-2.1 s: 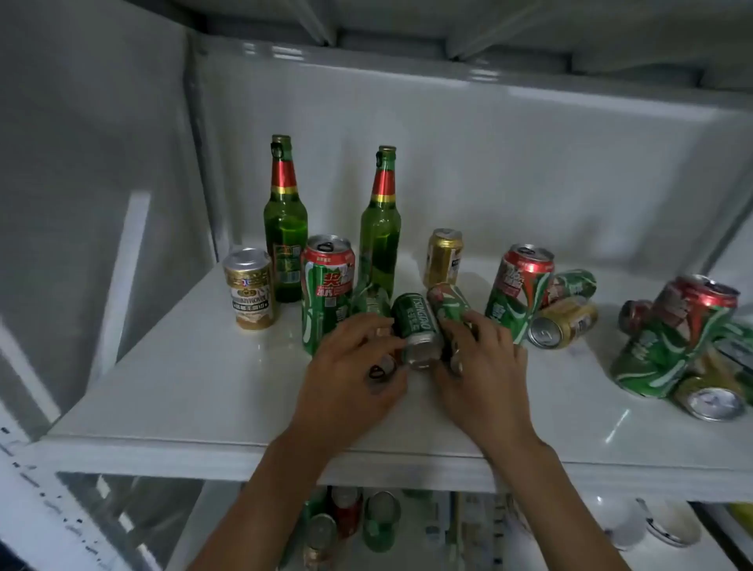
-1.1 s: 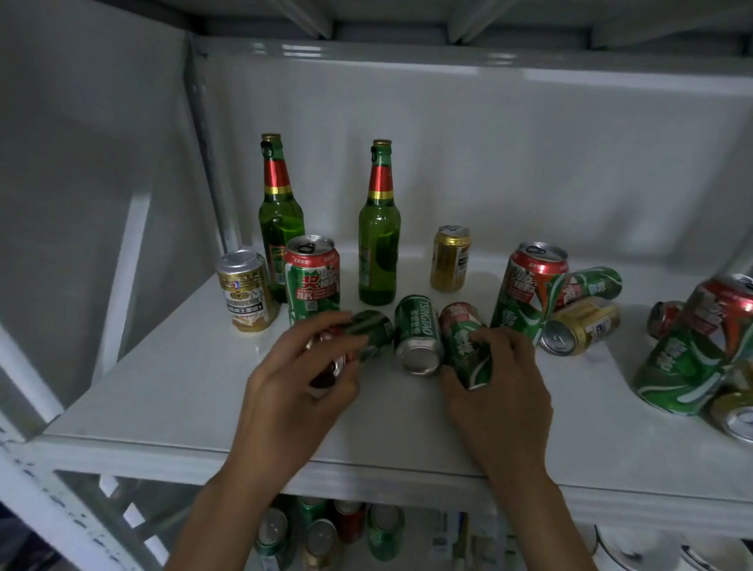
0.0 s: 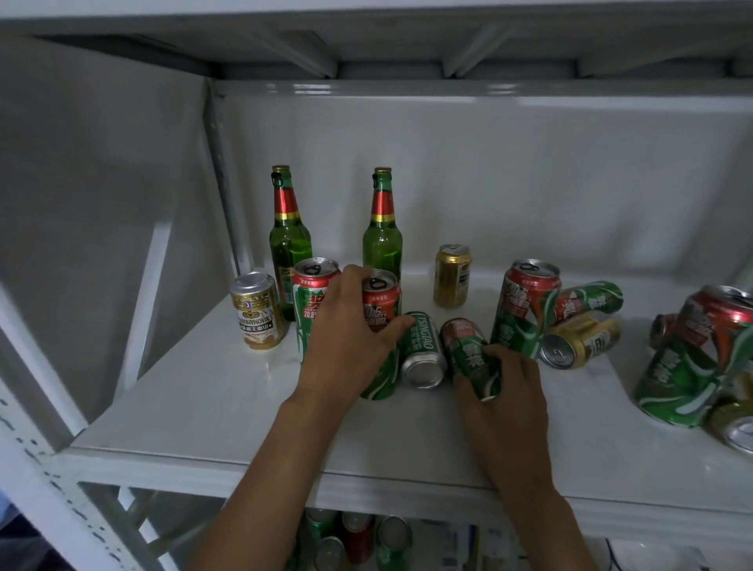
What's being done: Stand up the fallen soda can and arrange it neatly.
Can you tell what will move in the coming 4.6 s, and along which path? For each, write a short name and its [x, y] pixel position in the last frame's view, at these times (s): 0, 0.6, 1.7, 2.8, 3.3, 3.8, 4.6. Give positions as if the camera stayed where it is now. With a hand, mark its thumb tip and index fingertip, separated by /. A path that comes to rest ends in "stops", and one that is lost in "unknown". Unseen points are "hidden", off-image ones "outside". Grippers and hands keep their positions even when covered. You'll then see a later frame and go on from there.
tall green and red can: [473, 357] [465, 359] [461, 351] [485, 347] [484, 347] [492, 359] [492, 359]
left hand: [411, 318]/[373, 275] [399, 323]/[384, 280] [388, 323]/[377, 275] [389, 322]/[377, 276] [387, 321]/[377, 276] [387, 315]/[375, 264] outside
right hand: [460, 380]/[486, 350] [439, 374]/[479, 339] [434, 375]/[489, 312] [461, 376]/[504, 321] [462, 378]/[505, 321] [468, 386]/[529, 318] outside

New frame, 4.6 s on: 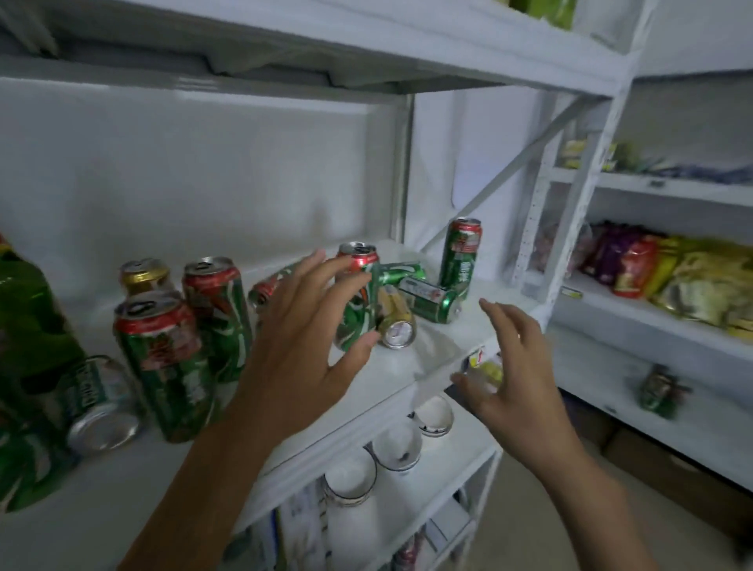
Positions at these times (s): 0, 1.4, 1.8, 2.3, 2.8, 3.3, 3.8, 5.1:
short gold can: [394, 318] [394, 318] [394, 318] [394, 318] [393, 311] [404, 305] [413, 297] [393, 292]
short green Tsingtao can: [428, 299] [428, 299] [428, 299] [429, 299] [426, 303] [436, 289] [445, 281] [434, 280]
left hand: [368, 328]/[361, 275] [450, 308]/[440, 271] [436, 316]/[424, 275] [422, 339]/[413, 302] [412, 339]/[400, 307] [422, 327]/[406, 302] [428, 304]/[413, 280] [406, 282]/[399, 279]
right hand: [456, 375]/[482, 303] [489, 340]/[502, 290] [465, 320]/[469, 276] [442, 322]/[438, 281] [441, 326]/[442, 280] [450, 303]/[449, 273] [453, 279]/[450, 267] [433, 265]/[427, 244]

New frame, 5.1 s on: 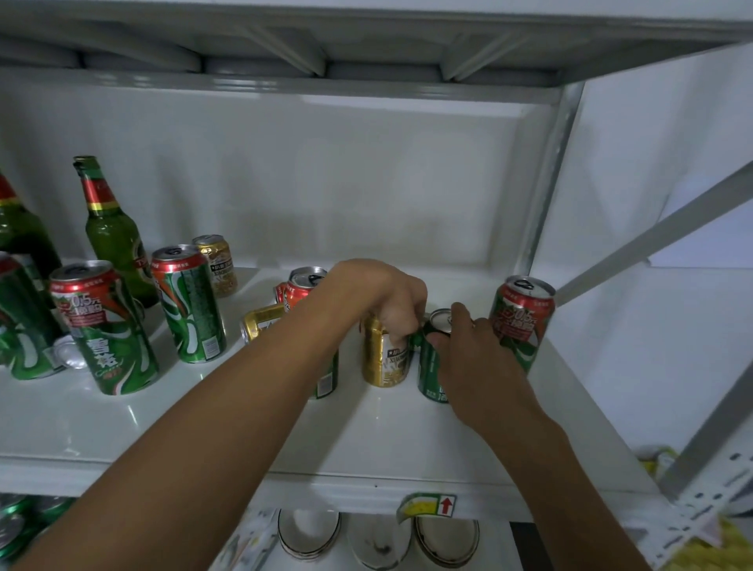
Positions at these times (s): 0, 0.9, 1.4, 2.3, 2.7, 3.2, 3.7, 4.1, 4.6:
tall green and red can: [414, 326] [414, 326] [414, 326] [415, 329] [417, 325] [392, 293] [405, 293] [402, 293] [399, 295]
short gold can: [265, 323] [265, 323] [265, 323] [277, 319] [279, 321] [280, 317] [265, 324] [274, 326] [276, 320]
left hand: [398, 341]/[406, 333] [303, 248]/[334, 229] [258, 289]/[286, 270] [280, 342]/[289, 287] [285, 346]/[289, 289] [274, 339]/[297, 299] [267, 322]/[279, 291] [291, 316]/[294, 286] [293, 309]/[295, 266]
right hand: [436, 334]/[455, 302] [439, 313]/[443, 293] [390, 271]/[376, 265] [384, 322]/[368, 321] [382, 314]/[371, 314] [369, 286]/[383, 250] [389, 276]/[396, 244] [385, 279]/[390, 254] [384, 279]/[382, 254]

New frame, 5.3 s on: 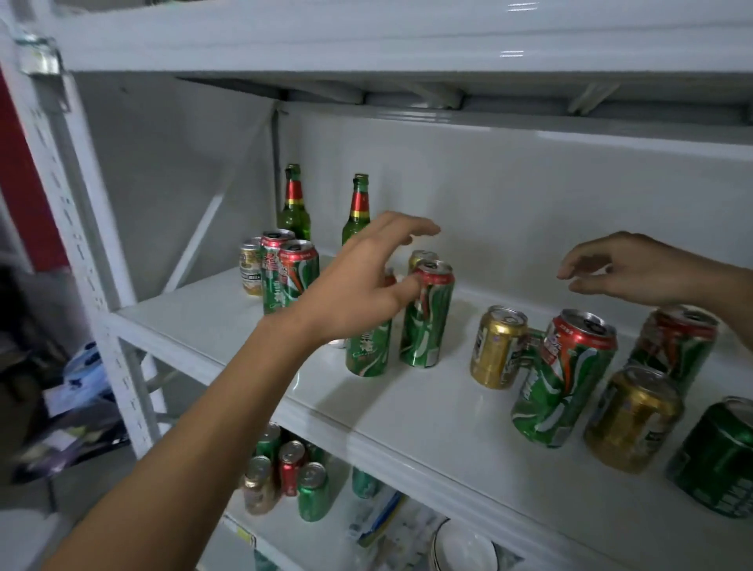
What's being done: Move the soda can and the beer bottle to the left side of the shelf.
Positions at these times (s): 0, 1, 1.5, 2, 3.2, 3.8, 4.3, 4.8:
short green Tsingtao can: [332, 323] [332, 323] [332, 323] [340, 319] hidden [388, 270] [381, 288] [381, 288]
tall green and red can: [535, 350] [535, 350] [564, 354] [568, 354] [547, 303] [557, 310] [510, 291] [510, 291]
left hand: [418, 276]/[437, 228] [359, 261]/[371, 261] [361, 294]/[357, 292] [365, 298]/[360, 299] [407, 268]/[402, 261] [388, 266]/[402, 240] [293, 204]/[299, 202] [238, 228]/[245, 212]
right hand: [571, 284]/[559, 279] [534, 322]/[502, 305] [531, 342]/[492, 325] [526, 328]/[494, 321] [531, 309]/[530, 270] [583, 42]/[590, 35] [435, 225]/[431, 216] [349, 225]/[362, 227]

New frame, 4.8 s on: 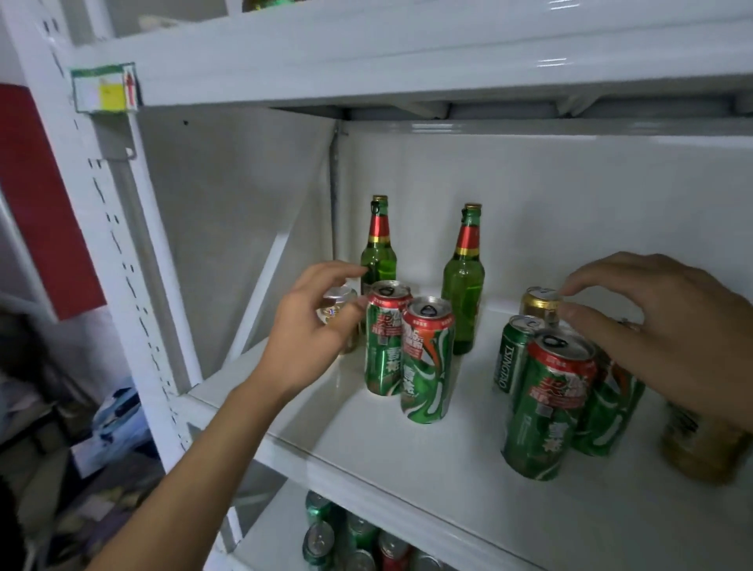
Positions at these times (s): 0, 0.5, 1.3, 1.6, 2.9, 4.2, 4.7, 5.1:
tall green and red can: [426, 360] [426, 360] [422, 346] [374, 341] [293, 343] [324, 322] stops
tall green and red can: [386, 338] [386, 338] [325, 310] [267, 304] [245, 324] [292, 314] [290, 313] [278, 310]
left hand: [358, 293]/[364, 270] [395, 324]/[392, 274] [334, 297]/[329, 250] [277, 294]/[267, 245] [250, 315]/[240, 273] [291, 299]/[290, 267] [284, 285]/[289, 267] [268, 267]/[284, 258]
right hand: [572, 300]/[564, 294] [382, 351]/[419, 286] [387, 345]/[432, 291] [335, 343]/[391, 284] [269, 344]/[293, 294] [293, 317]/[329, 286] [293, 321]/[327, 284] [344, 327]/[354, 298]

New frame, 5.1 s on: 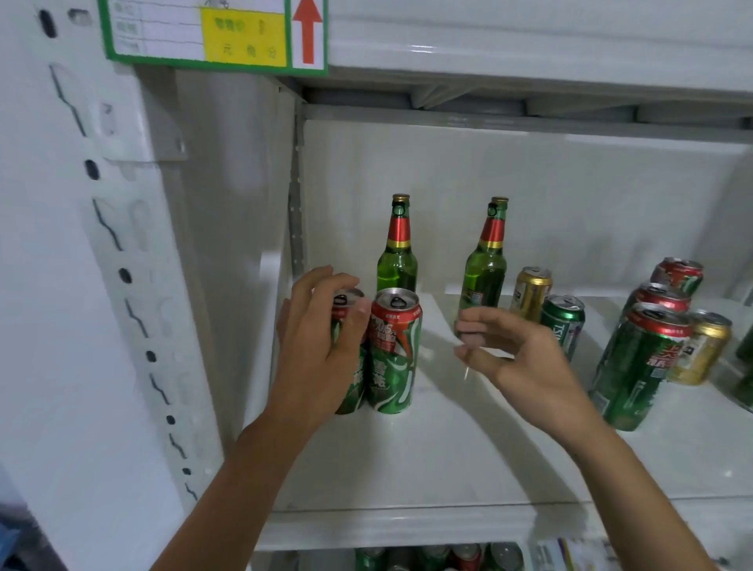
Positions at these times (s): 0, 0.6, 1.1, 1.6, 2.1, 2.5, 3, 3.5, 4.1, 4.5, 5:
tall green and red can: [346, 352] [360, 363] [360, 363] [360, 363] [360, 363] [360, 363] hidden hidden hidden hidden hidden
short gold can: [699, 347] [699, 347] [699, 347] [697, 349] [690, 346] [733, 299] outside outside outside outside outside
short gold and white can: [380, 334] [380, 334] [380, 334] [380, 334] [385, 339] [416, 316] [605, 295] outside outside outside outside
left hand: [355, 302]/[357, 286] [454, 246]/[460, 245] [444, 283]/[426, 285] [423, 315]/[382, 300] [405, 343]/[384, 319] [445, 311]/[425, 296] [681, 287]/[635, 242] outside outside outside outside
right hand: [458, 351]/[460, 316] outside outside/[750, 281] [694, 345]/[669, 302] [708, 358]/[665, 317] [729, 311]/[706, 258] outside outside outside outside outside

